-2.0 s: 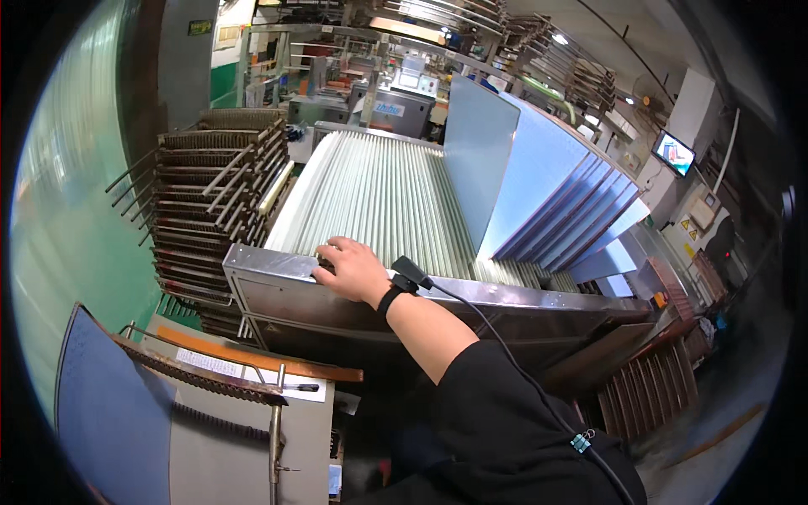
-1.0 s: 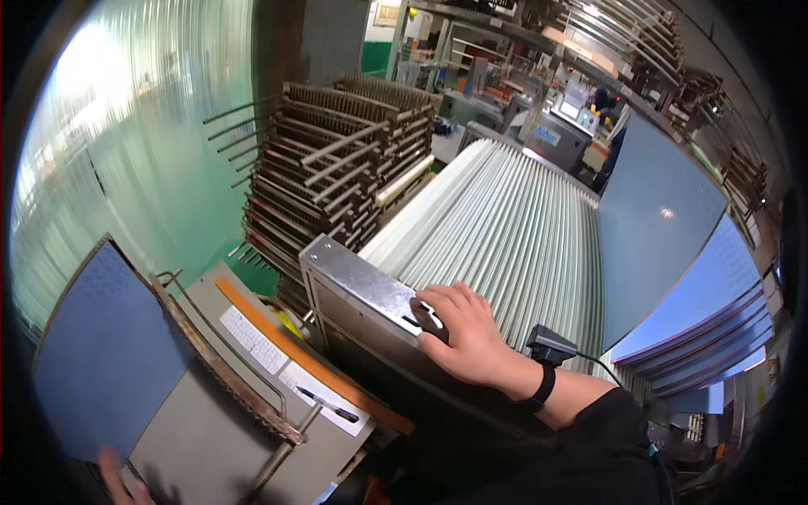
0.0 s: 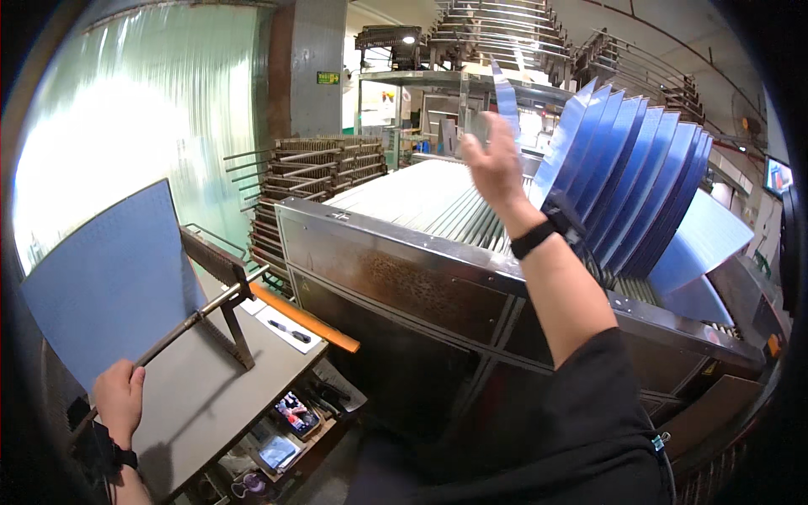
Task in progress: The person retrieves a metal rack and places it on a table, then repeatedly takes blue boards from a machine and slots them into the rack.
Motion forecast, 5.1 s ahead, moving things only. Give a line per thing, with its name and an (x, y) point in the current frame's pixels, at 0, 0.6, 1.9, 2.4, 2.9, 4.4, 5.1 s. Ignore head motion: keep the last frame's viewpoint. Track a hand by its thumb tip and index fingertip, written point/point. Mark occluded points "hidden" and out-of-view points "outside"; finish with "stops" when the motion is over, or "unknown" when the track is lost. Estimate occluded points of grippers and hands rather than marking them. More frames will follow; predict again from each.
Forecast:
slotted metal rack: (170, 322) (150, 362) (181, 391) (188, 425) stops
pair of blue boards: (506, 107) (520, 112) hidden hidden (94, 247) (92, 254) (85, 269)
left hand: (136, 374)/(127, 383) (146, 383)/(136, 389) (157, 423)/(146, 419) unknown
right hand: (466, 137)/(484, 115) (520, 135)/(533, 121) unknown

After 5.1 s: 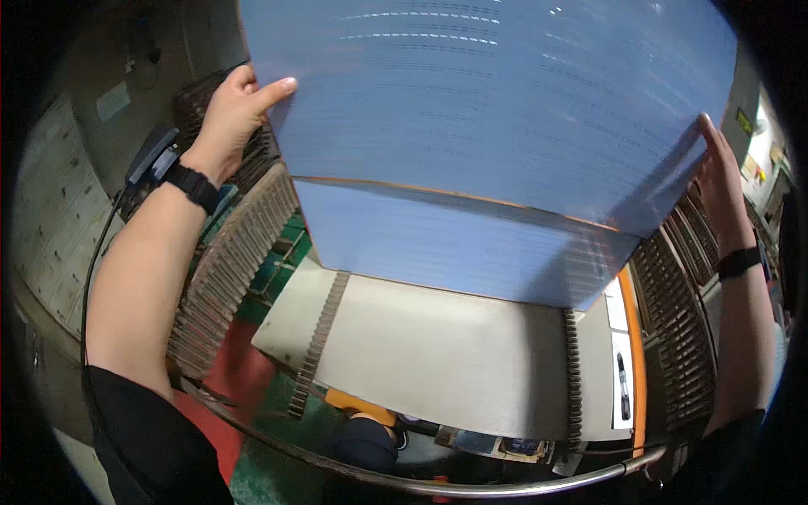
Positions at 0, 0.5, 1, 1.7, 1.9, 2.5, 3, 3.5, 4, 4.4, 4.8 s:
pair of blue boards: (486, 101) (487, 101) (487, 99) (485, 107) (460, 156) (485, 181) (480, 188) (478, 188) (474, 183) (486, 205) (480, 185)
left hand: (295, 76)/(284, 69) (289, 64)/(277, 57) (286, 56)/(275, 47) (290, 68)/(280, 61) (275, 64)/(273, 66) (433, 175)/(443, 152) (531, 154)/(523, 130) (513, 129)/(525, 86) (482, 109)/(496, 47) (521, 162)/(517, 142) (499, 112)/(489, 106)
right hand: (707, 119)/(691, 121) (703, 120)/(691, 130) (704, 123)/(694, 132) (700, 126)/(690, 136) (706, 122)/(688, 121) (656, 149)/(667, 114) (650, 157)/(663, 112) (650, 164)/(668, 117) stops

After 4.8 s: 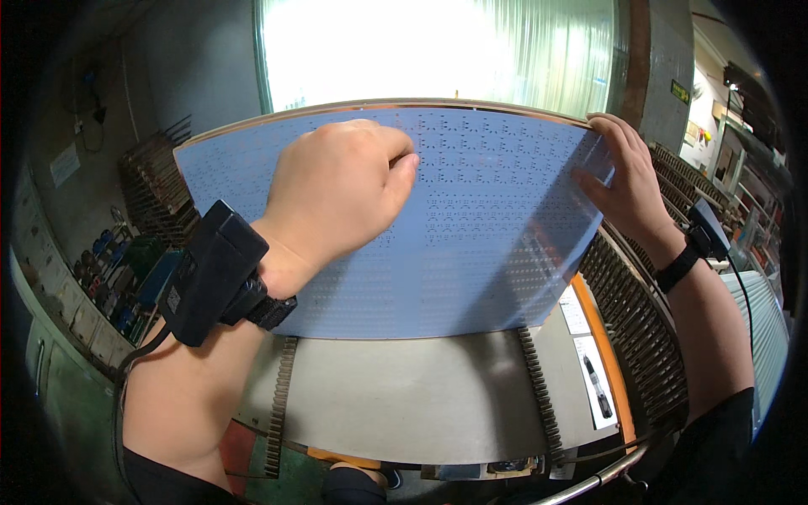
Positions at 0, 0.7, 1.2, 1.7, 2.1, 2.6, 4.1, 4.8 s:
pair of blue boards: (414, 227) (408, 213) (404, 214) (399, 223) stops
left hand: (409, 165)/(400, 159) (482, 255)/(492, 243) (491, 259)/(491, 251) outside (353, 496)/(341, 478) (354, 479)/(347, 477) outside/(331, 502) (367, 502)/(357, 491)

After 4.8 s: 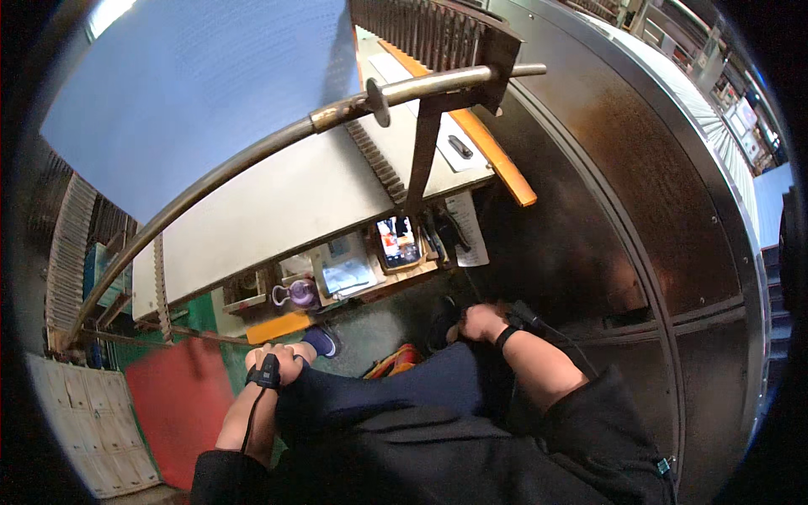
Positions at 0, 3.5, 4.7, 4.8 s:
pair of blue boards: (770, 202) (171, 14) (166, 6) (165, 12)

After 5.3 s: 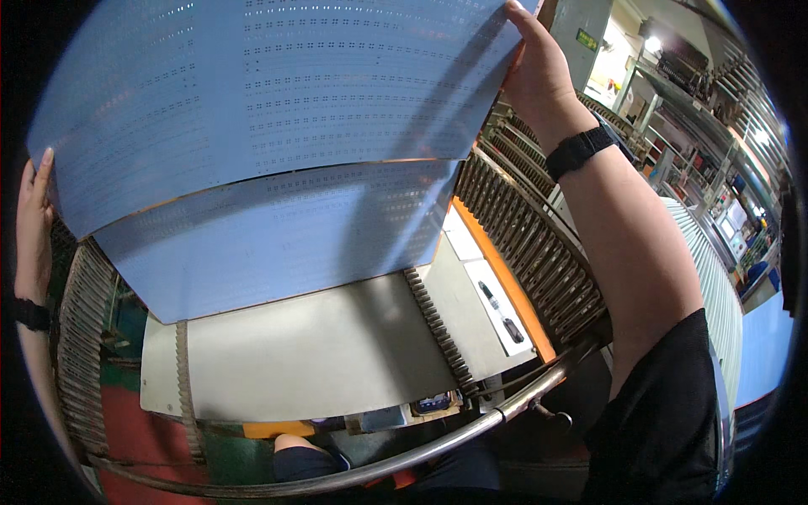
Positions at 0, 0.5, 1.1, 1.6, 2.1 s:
slotted metal rack: (309, 360) (309, 360) (309, 360) (320, 356) (332, 295)
pair of blue boards: (259, 88) (245, 115) (251, 199) (321, 291) (321, 291)
left hand: (53, 164)/(49, 153) (73, 164)/(76, 165) unknown
right hand: (511, 5)/(473, 9) (517, 32)/(500, 31) (488, 503)/(496, 486) (430, 420)/(428, 404) (501, 441)/(495, 419)

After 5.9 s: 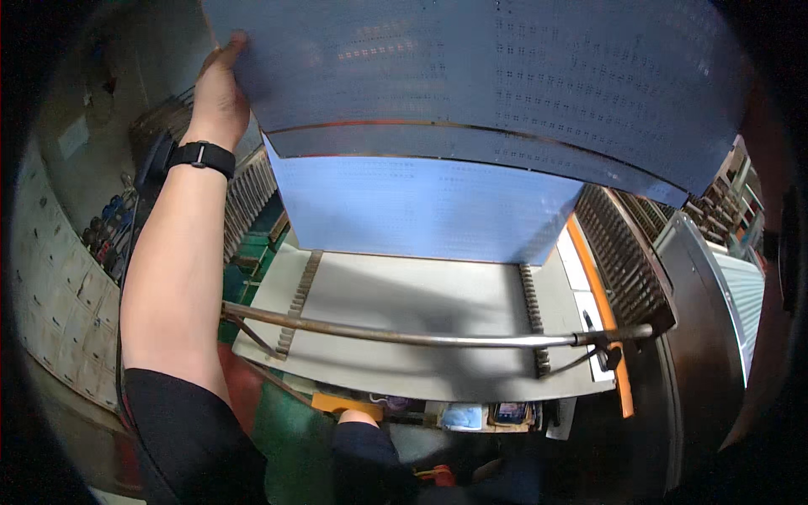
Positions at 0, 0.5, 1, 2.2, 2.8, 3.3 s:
pair of blue boards: (480, 76) (438, 73) (449, 95) (415, 157) (466, 178) (466, 178)
left hand: (243, 38)/(246, 30) (240, 62)/(238, 62) (235, 78)/(225, 79) (242, 79)/(254, 78) (468, 128)/(480, 118) (589, 343)/(571, 316)

